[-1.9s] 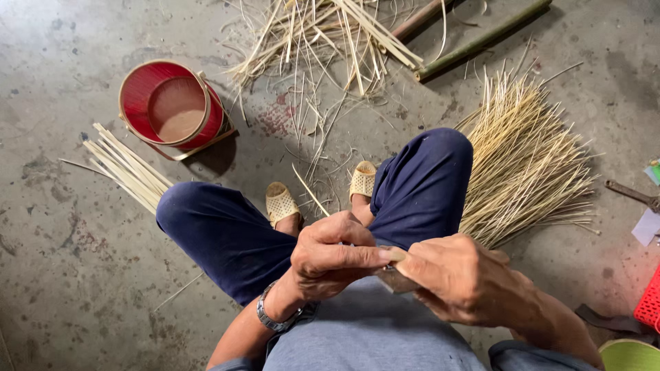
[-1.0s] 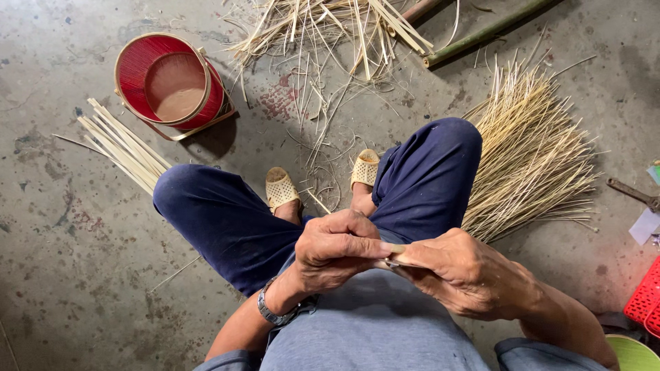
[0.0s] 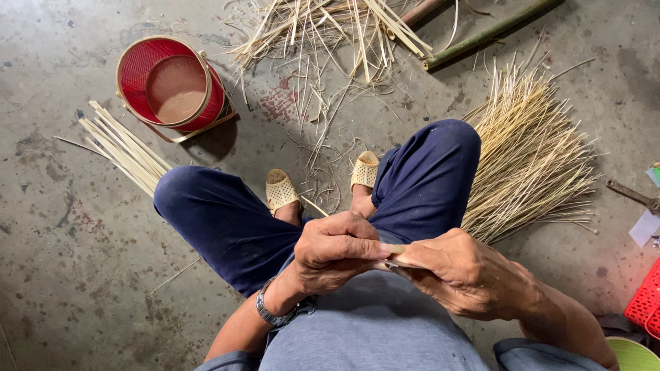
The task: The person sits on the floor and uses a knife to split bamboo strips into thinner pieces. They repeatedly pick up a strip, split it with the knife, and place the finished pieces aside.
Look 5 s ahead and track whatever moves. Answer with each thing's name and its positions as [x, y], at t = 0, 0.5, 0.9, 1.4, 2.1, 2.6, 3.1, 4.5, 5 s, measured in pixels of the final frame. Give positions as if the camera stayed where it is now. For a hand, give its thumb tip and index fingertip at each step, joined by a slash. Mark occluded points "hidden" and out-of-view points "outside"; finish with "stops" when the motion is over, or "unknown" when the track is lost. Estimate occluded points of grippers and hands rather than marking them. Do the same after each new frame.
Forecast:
knife with dark blade and wooden handle: [407, 265] [407, 265] [408, 266] [406, 272] [403, 271] [397, 263] [403, 246] [442, 237] [409, 245]
thin pale bamboo strip: [327, 214] [326, 215] [327, 215] [325, 217] [317, 224] [312, 227] [332, 228] [310, 200] [314, 205]
left hand: [384, 267]/[385, 249] [384, 265]/[385, 247] [384, 266]/[386, 248] [384, 272]/[383, 255] [380, 269]/[381, 255] [383, 264]/[381, 250] [373, 246]/[372, 229] [384, 234]/[389, 215] [390, 246]/[391, 225]
right hand: [401, 276]/[394, 265] [402, 276]/[394, 264] [403, 277]/[396, 265] [406, 284]/[402, 272] [412, 282]/[408, 270] [416, 276]/[405, 262] [397, 262]/[397, 251] [430, 220]/[409, 216] [404, 253]/[397, 236]

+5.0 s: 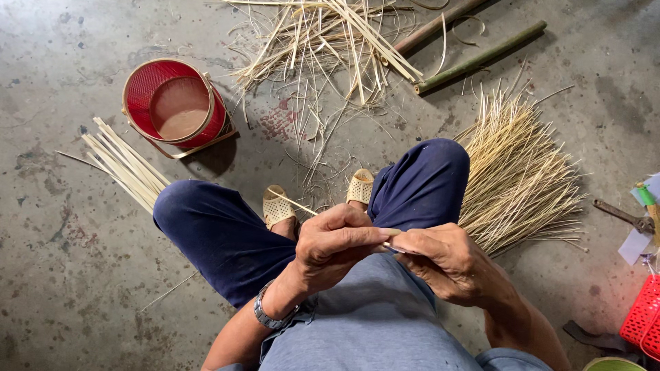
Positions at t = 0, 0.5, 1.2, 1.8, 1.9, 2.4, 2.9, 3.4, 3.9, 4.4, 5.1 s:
knife with dark blade and wooden handle: [404, 253] [404, 251] [398, 254] [399, 269] [397, 268] [406, 265] [397, 264] [418, 251] stops
thin pale bamboo strip: [313, 213] [309, 215] [305, 217] [313, 223] [315, 221] [299, 222] [302, 230] [294, 221] [358, 238] [379, 243] [405, 246]
left hand: [386, 252]/[387, 231] [386, 252]/[386, 229] [387, 257]/[388, 238] [384, 269]/[384, 252] [383, 272]/[383, 253] [374, 259]/[376, 239] [378, 260]/[377, 245] [365, 249]/[367, 233] [378, 260]/[382, 223] [371, 249]/[373, 235] [368, 248]/[370, 234]
right hand: [399, 260]/[393, 244] [397, 256]/[390, 243] [398, 266]/[389, 245] [401, 283]/[401, 267] [403, 282]/[400, 269] [398, 277]/[395, 261] [390, 275]/[389, 259] [408, 263]/[404, 251] [406, 258]/[402, 246] stops

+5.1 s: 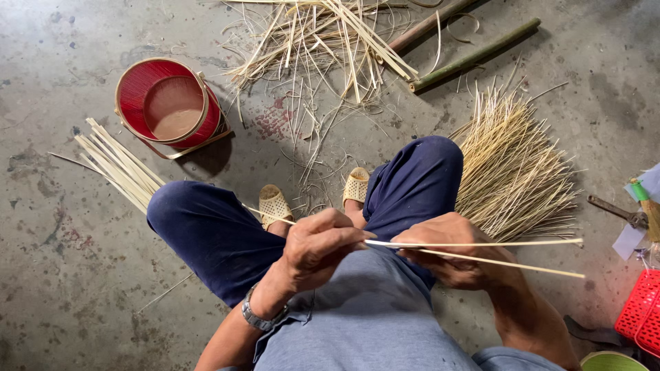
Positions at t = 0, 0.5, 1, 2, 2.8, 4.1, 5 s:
knife with dark blade and wooden handle: [415, 248] [422, 241] [417, 243] [425, 234] [413, 225] [396, 231] [372, 233]
thin pale bamboo strip: [402, 245] [448, 241] [464, 245] [477, 234] [488, 222] [521, 208] [511, 147]
left hand: [365, 248]/[366, 234] [359, 236]/[358, 223] [382, 252]/[383, 222] [355, 236]/[358, 217] [346, 228]/[349, 213] [357, 238]/[355, 226] [332, 198]/[359, 189]
right hand: [404, 255]/[400, 249] [413, 248]/[407, 237] [403, 243]/[397, 241] [412, 243]/[403, 231] [407, 236]/[395, 226] [388, 241]/[382, 233] [380, 244]/[383, 245]

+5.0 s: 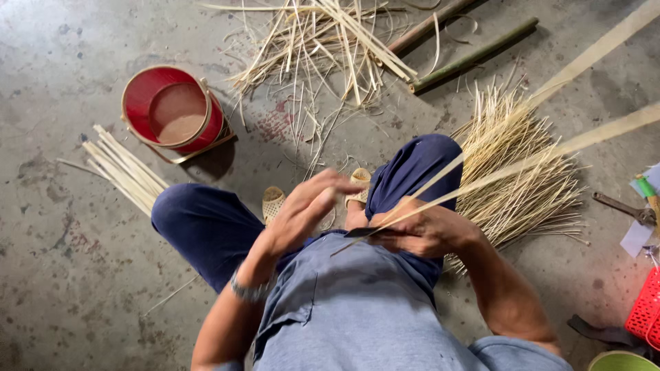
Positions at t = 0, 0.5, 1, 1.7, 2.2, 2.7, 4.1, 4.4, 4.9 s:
knife with dark blade and wooden handle: [373, 232] [364, 228] [356, 239] [383, 205] [394, 204] [435, 230] [479, 232] [482, 234] [505, 224]
thin pale bamboo strip: [510, 144] [463, 116] [389, 111] [332, 100] [298, 94] [296, 148] [525, 182] hidden hidden
left hand: [332, 196]/[358, 187] [397, 198]/[408, 192] [372, 137]/[380, 137] [326, 93]/[331, 86] [303, 91]/[319, 85] [185, 61]/[192, 54] [184, 155]/[187, 148] [189, 199]/[193, 198] [222, 246]/[239, 247]
right hand: [382, 243]/[384, 243] [376, 240]/[361, 230] [357, 250]/[365, 255] [349, 190]/[346, 186] [364, 191]/[359, 191] [413, 230]/[414, 225] [483, 201]/[482, 205] [485, 197]/[483, 207] [530, 176]/[508, 171]

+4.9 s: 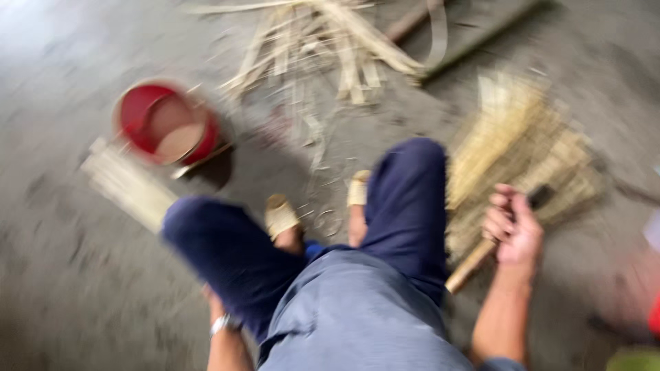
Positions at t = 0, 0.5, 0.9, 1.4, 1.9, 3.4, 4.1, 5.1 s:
knife with dark blade and wooden handle: [495, 239] [393, 219] [396, 216] [345, 224] [303, 236] [318, 226] [361, 197] [435, 236]
flat pale bamboo strip: hidden hidden hidden hidden hidden [127, 222] [89, 244] [266, 191]
left hand: [207, 260]/[227, 257] [218, 248]/[219, 248] [217, 249]/[211, 257] [225, 249]/[220, 258] [202, 269]/[201, 268] [186, 259]/[186, 260] [138, 250]/[139, 244] [96, 137]/[96, 130]
right hand: [522, 189]/[499, 183] [367, 189]/[356, 191] [368, 191]/[359, 192] [312, 203]/[304, 204] [265, 211]/[259, 211] [283, 205]/[284, 209] [328, 178]/[325, 177] [408, 230]/[408, 232]

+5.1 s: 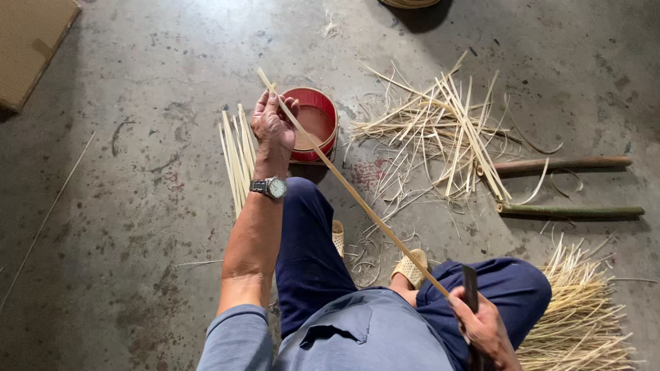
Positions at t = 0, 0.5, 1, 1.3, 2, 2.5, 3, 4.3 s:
knife with dark blade and wooden handle: [472, 314] [509, 327] [518, 336] [520, 325] [491, 326] [492, 307] [496, 295] [452, 326]
flat pale bamboo strip: [356, 196] [372, 216] [387, 192] [433, 210] [433, 249] [437, 249] [441, 258] [415, 249]
left hand: [269, 92]/[270, 88] [270, 95]/[279, 92] [257, 72]/[248, 69] [458, 278]/[480, 245] [426, 265]/[437, 249] [427, 250]/[439, 247] [435, 271]/[446, 261] [429, 316]/[440, 298]
right hand: [449, 296]/[447, 299] [483, 308]/[487, 307] [503, 308]/[498, 316] [496, 301]/[495, 305] [489, 307]/[461, 282] [456, 286]/[462, 264] [489, 289]/[466, 262] [443, 334]/[443, 313]

